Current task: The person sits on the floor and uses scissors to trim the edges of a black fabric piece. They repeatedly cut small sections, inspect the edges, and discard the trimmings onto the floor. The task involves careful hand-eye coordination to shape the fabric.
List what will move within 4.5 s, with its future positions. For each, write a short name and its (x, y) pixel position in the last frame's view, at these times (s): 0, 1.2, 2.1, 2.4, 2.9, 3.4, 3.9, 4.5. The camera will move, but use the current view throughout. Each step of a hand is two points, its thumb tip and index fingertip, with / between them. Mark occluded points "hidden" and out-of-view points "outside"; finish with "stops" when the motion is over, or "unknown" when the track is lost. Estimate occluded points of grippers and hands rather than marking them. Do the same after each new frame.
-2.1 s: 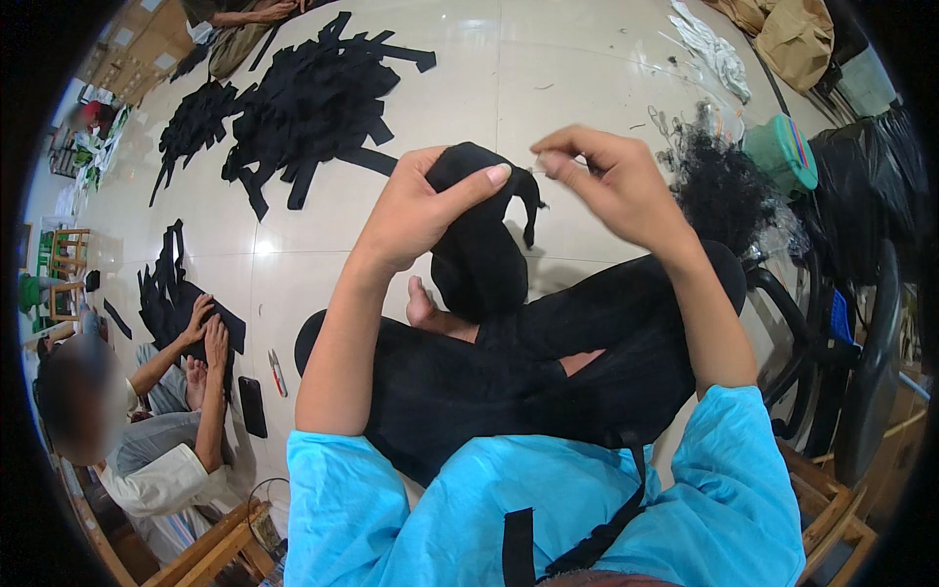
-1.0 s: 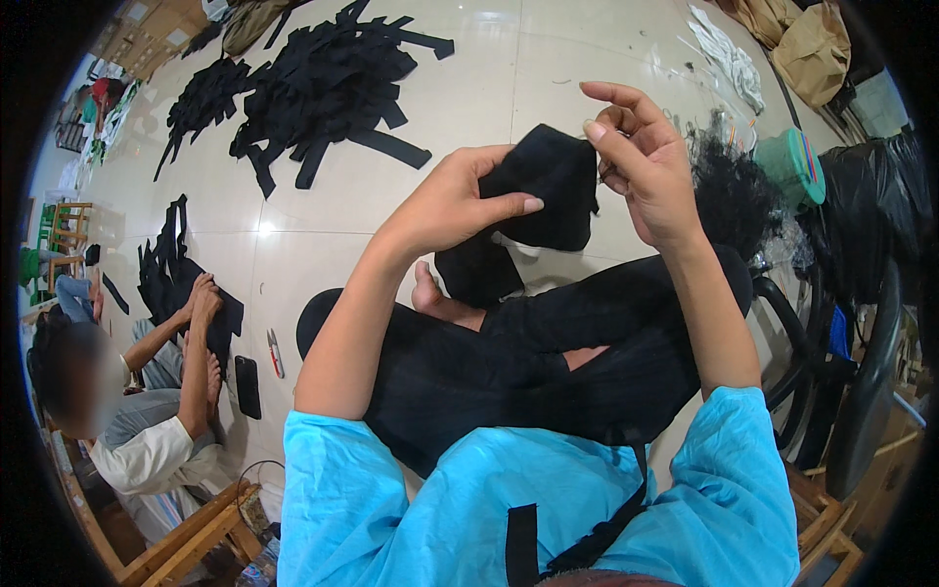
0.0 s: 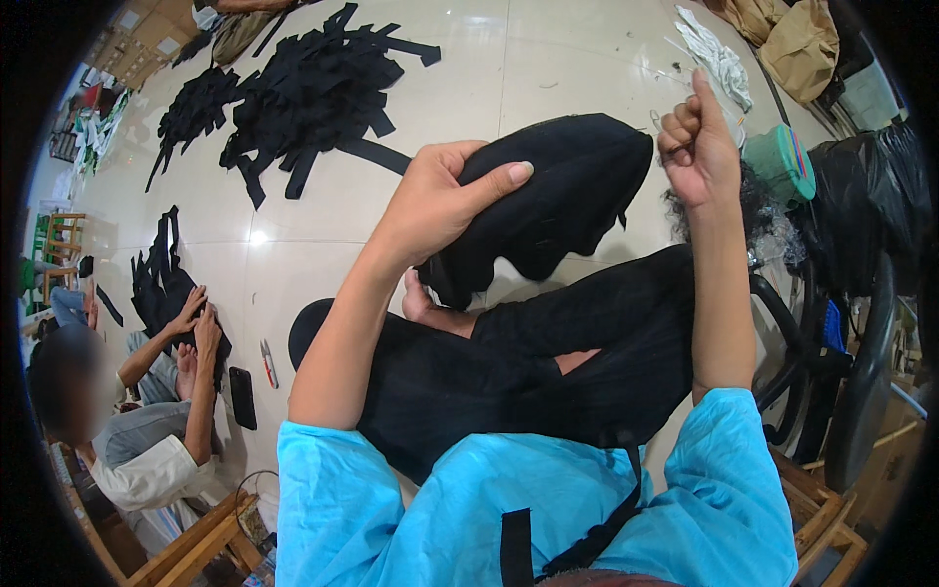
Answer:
black fabric piece: (540, 198) (461, 225) (458, 233) (456, 230) (475, 235) (468, 232) (532, 211) (515, 220)
left hand: (533, 171)/(521, 180) (439, 119)/(435, 142) (446, 124)/(437, 150) (446, 123)/(435, 150) (490, 131)/(493, 147) (439, 98)/(471, 118) (506, 142)/(527, 160) (507, 148)/(523, 178)
right hand: (701, 75)/(699, 111) (756, 214)/(754, 211) (758, 216)/(759, 202) (769, 201)/(769, 192) (557, 231)/(546, 184) (504, 205)/(507, 217) (567, 143)/(555, 158) (549, 181)/(539, 178)

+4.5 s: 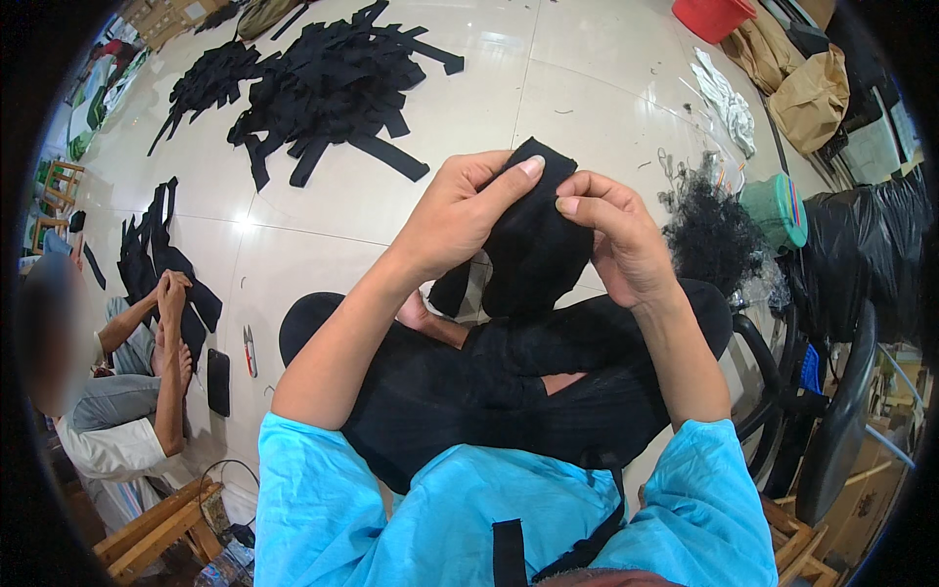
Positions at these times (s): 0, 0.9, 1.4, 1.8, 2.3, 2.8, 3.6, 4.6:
black fabric piece: (531, 238) (525, 235) (523, 233) (521, 234) (518, 240) (514, 252) (511, 257) (504, 255)
left hand: (534, 168)/(543, 198) (532, 164)/(543, 199) (527, 164)/(540, 196) (530, 165)/(542, 199) (534, 171)/(539, 205) (553, 210)/(546, 209) (541, 226)/(526, 226) (529, 223)/(511, 223)
right hand: (569, 205)/(559, 200) (567, 198)/(556, 199) (559, 200)/(546, 195) (558, 204)/(549, 205) (560, 210)/(552, 213) (592, 176)/(577, 183) (633, 151)/(619, 160) (647, 126)/(630, 143)

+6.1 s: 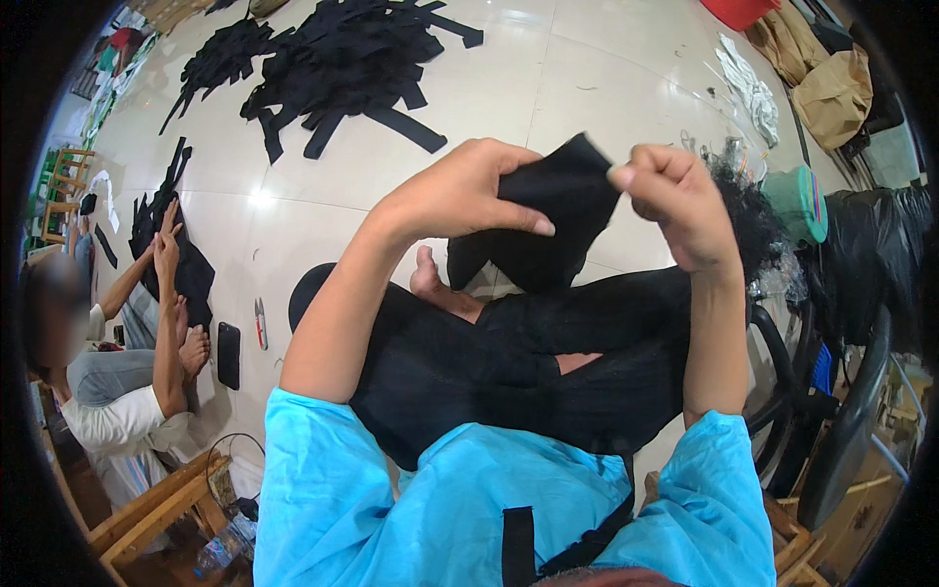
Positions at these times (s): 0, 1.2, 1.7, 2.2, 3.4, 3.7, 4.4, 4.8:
black fabric piece: (550, 213) (553, 243) (566, 282) (550, 286) (556, 255) (551, 250) (539, 246) (543, 234)
left hand: (551, 222)/(547, 198) (526, 268)/(521, 245) (548, 329)/(539, 290) (604, 278)/(608, 251) (591, 236)/(582, 230) (597, 231)/(583, 220) (577, 216)/(564, 205) (564, 210)/(554, 188)
right hand: (616, 175)/(648, 206) (866, 219)/(862, 223) unknown

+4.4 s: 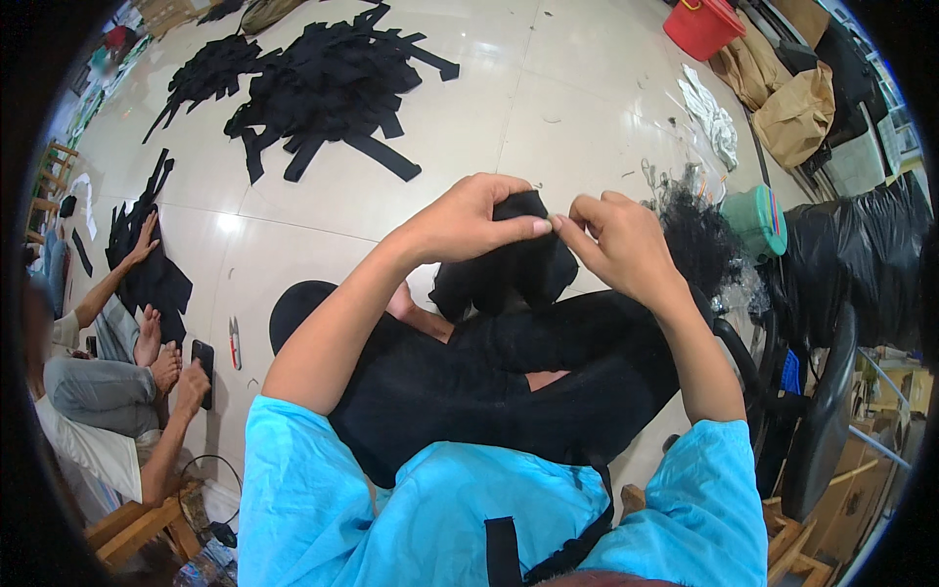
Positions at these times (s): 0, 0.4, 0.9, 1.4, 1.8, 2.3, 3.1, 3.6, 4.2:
black fabric piece: (511, 264) (514, 253) (540, 238) (539, 255) (532, 253) (534, 282) (502, 292) (521, 269) (513, 269)
left hand: (545, 235)/(533, 226) (533, 230)/(524, 211) (542, 220)/(537, 207) (532, 250)/(496, 248) (515, 267)/(481, 259) (505, 280)/(486, 272) (503, 290)/(481, 266) (538, 216)/(547, 212) (558, 237)/(526, 242)
right hand: (558, 223)/(584, 227) (571, 228)/(612, 247) (591, 195)/(629, 218) (740, 203)/(755, 222) (805, 272)/(808, 289) (845, 302)/(834, 322) (694, 312)/(719, 301) (676, 181)/(662, 186) (562, 229)/(600, 250)

